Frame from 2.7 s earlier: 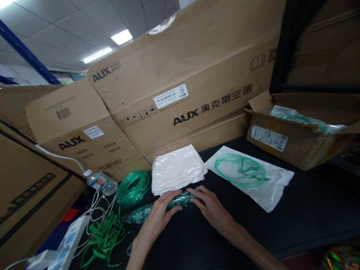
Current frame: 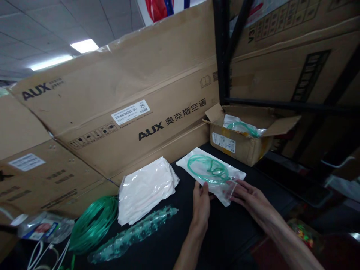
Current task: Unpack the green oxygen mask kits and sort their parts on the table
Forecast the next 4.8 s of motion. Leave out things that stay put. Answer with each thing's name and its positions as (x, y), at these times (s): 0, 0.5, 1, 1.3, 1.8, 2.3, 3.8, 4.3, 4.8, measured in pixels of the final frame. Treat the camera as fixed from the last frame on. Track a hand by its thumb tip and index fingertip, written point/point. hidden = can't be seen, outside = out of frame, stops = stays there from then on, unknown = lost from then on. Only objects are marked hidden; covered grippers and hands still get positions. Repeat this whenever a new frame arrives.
white and clear packaging pouch: (211, 173) (214, 167) (218, 180) (226, 184) (200, 166) (140, 169) (143, 189) stops
coiled green oxygen tube: (208, 170) (213, 166) (220, 180) (227, 185) (232, 198) (256, 202) (215, 222) (212, 222) (205, 230)
clear green oxygen mask: (217, 170) (225, 173) (227, 182) (232, 186) (236, 192) (249, 189) (218, 209) (218, 209) (217, 214)
green elastic strap: (215, 172) (224, 173) (222, 179) (228, 184) (236, 196) (254, 196) (220, 219) (221, 221) (218, 228)
left hand: (209, 179)/(207, 175) (214, 188)/(212, 178) (198, 175)/(203, 172) (205, 179)/(208, 179) (176, 170)/(183, 169) (122, 160)/(124, 164) (215, 246)/(212, 236) (224, 258)/(221, 248) (211, 263)/(209, 259)
right hand: (229, 187)/(231, 179) (235, 178)/(229, 173) (235, 188)/(234, 181) (238, 189)/(238, 185) (252, 197)/(247, 193) (275, 200)/(268, 194) (244, 244)/(234, 252) unknown

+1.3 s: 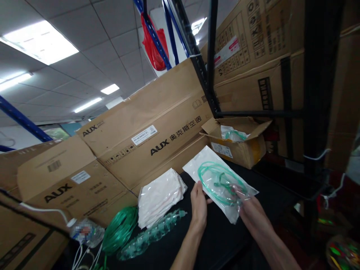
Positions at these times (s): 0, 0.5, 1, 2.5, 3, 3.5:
white and clear packaging pouch: (219, 182) (197, 170) (153, 178) (157, 196) stops
coiled green oxygen tube: (222, 184) (227, 195) (248, 197) (210, 213) (211, 218) (206, 226)
clear green oxygen mask: (226, 185) (231, 191) (242, 187) (212, 204) (214, 208) (215, 214)
green elastic strap: (223, 184) (231, 194) (248, 192) (214, 212) (218, 217) (217, 227)
left hand: (201, 180)/(207, 182) (179, 174)/(186, 174) (140, 171)/(141, 174) (212, 232)/(210, 226) (226, 249)/(223, 241) (214, 253)/(212, 250)
right hand: (229, 186)/(231, 184) (242, 192)/(241, 190) (264, 193)/(259, 190) (233, 228)/(232, 242) unknown

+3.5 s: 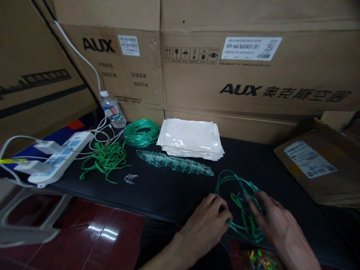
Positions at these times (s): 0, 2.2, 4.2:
coiled green oxygen tube: (238, 204) (216, 196) (230, 216)
left hand: (231, 225)/(231, 222) (255, 209)/(249, 210) (208, 198)/(205, 193)

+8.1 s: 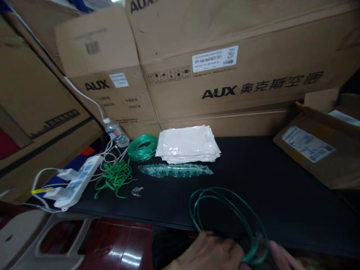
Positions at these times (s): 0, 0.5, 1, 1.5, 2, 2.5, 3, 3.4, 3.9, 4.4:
coiled green oxygen tube: (227, 224) (126, 129) (143, 143) stops
clear green oxygen mask: hidden hidden (257, 226) (219, 203) (208, 193) (202, 194) (198, 192) (204, 196) (206, 195) (219, 196)
green elastic strap: hidden hidden (243, 231) (215, 204) (201, 191) (196, 196) (191, 199) (202, 198) (207, 204) (198, 210)
left hand: outside/(236, 261) (127, 138)/(130, 146) (146, 144)/(146, 141) (218, 213)/(222, 213) (210, 198)/(212, 202) (203, 201)/(202, 208) (197, 207)/(193, 232) (203, 199)/(202, 203) (206, 210)/(204, 227) (202, 200)/(198, 209)

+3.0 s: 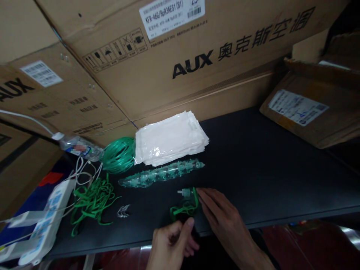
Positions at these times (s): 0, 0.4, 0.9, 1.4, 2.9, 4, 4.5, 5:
clear green oxygen mask: (191, 197) (199, 198) (201, 197) (215, 195) (221, 204) (220, 199) (221, 195) (221, 191)
green elastic strap: (184, 208) (197, 203) (203, 209) (195, 219) (201, 212) hidden (59, 204) (97, 197)
left hand: (193, 217)/(194, 246) (197, 205)/(198, 207) (204, 218)/(205, 238) (197, 206)/(196, 215) (207, 217)/(209, 224) unknown
right hand: (206, 204)/(195, 192) (212, 210)/(199, 198) (213, 205)/(203, 199) (220, 192)/(222, 192) (214, 210)/(213, 190) (212, 201)/(221, 187) unknown

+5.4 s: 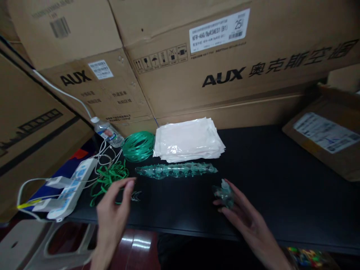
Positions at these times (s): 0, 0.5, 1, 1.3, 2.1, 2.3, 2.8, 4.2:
clear green oxygen mask: (224, 195) (220, 210) (224, 213) (228, 206) (226, 218) (225, 220) (223, 218) (227, 220)
small metal nose clip: hidden hidden hidden (217, 209) (216, 213) (215, 215) (214, 210) (220, 204)
left hand: (134, 184)/(135, 182) (216, 195)/(221, 207) (221, 203)/(221, 218) (213, 203)/(218, 210) (215, 213)/(218, 216) (215, 216)/(220, 215) (213, 210)/(217, 206) (222, 207)/(220, 212)
right hand: (227, 206)/(225, 183) (231, 218)/(231, 193) (225, 223)/(222, 201) (229, 214)/(231, 194) (223, 220)/(214, 205) (224, 223)/(214, 205) (220, 217)/(210, 199) (225, 211)/(216, 197)

